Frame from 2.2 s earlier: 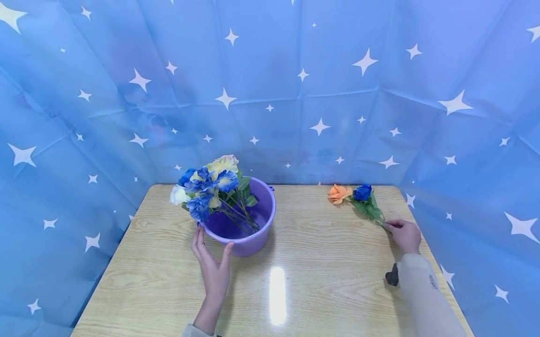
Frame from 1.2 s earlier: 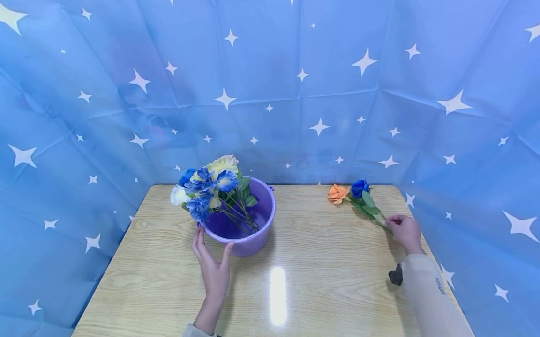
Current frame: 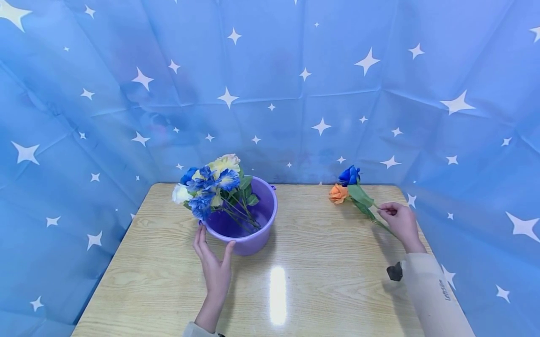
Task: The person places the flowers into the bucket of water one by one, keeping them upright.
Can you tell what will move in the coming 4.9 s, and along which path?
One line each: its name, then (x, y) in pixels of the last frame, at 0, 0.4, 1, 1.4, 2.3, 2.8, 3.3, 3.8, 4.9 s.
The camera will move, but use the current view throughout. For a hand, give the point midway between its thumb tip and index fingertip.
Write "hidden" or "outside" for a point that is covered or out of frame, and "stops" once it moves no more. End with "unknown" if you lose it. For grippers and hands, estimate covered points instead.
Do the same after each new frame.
blue rose: (349, 176) (344, 177) (333, 175) (327, 175) (309, 174) (299, 172) (289, 169) (276, 162) (231, 134)
right hand: (387, 210) (382, 209) (373, 208) (366, 208) (350, 205) (341, 202) (331, 197) (319, 189) (280, 167)

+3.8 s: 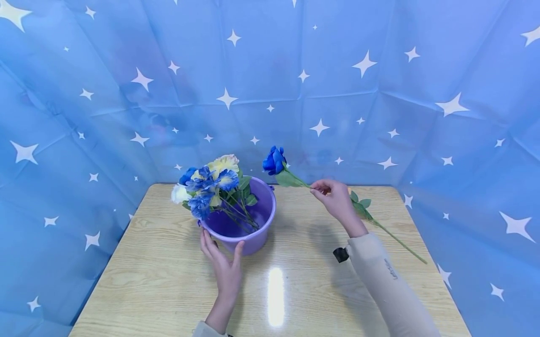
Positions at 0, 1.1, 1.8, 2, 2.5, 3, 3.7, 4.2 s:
blue rose: (274, 162) (230, 134) (200, 106) (196, 107) (217, 128) (233, 139) (231, 146) (250, 164)
right hand: (317, 190) (279, 167) (250, 156) (244, 157) (251, 172) (258, 181) (256, 187) (257, 190)

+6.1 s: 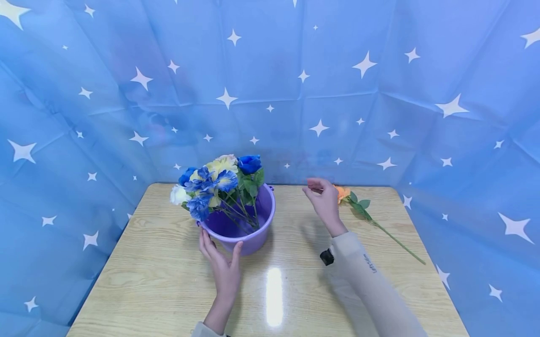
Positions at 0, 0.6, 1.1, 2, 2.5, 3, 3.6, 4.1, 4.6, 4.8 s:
orange rose: (342, 195) (342, 195) (342, 195) (342, 195) (342, 195) (336, 194) (334, 195) (333, 189) (334, 177) (334, 171)
right hand: (312, 184) (346, 187) (372, 197) (386, 218) (386, 223) (383, 227) (382, 229) (380, 225) (378, 217) (377, 213)

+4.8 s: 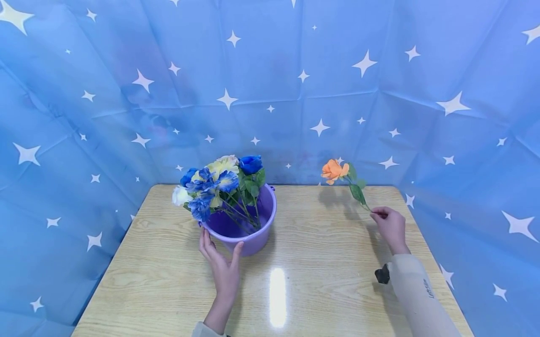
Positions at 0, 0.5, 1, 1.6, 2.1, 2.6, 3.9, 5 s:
orange rose: (334, 170) (332, 157) (323, 141) (295, 121) (261, 102) (221, 91) (214, 121) (219, 133)
right hand: (379, 213) (374, 202) (361, 190) (333, 176) (302, 163) (273, 154) (258, 178) (260, 189)

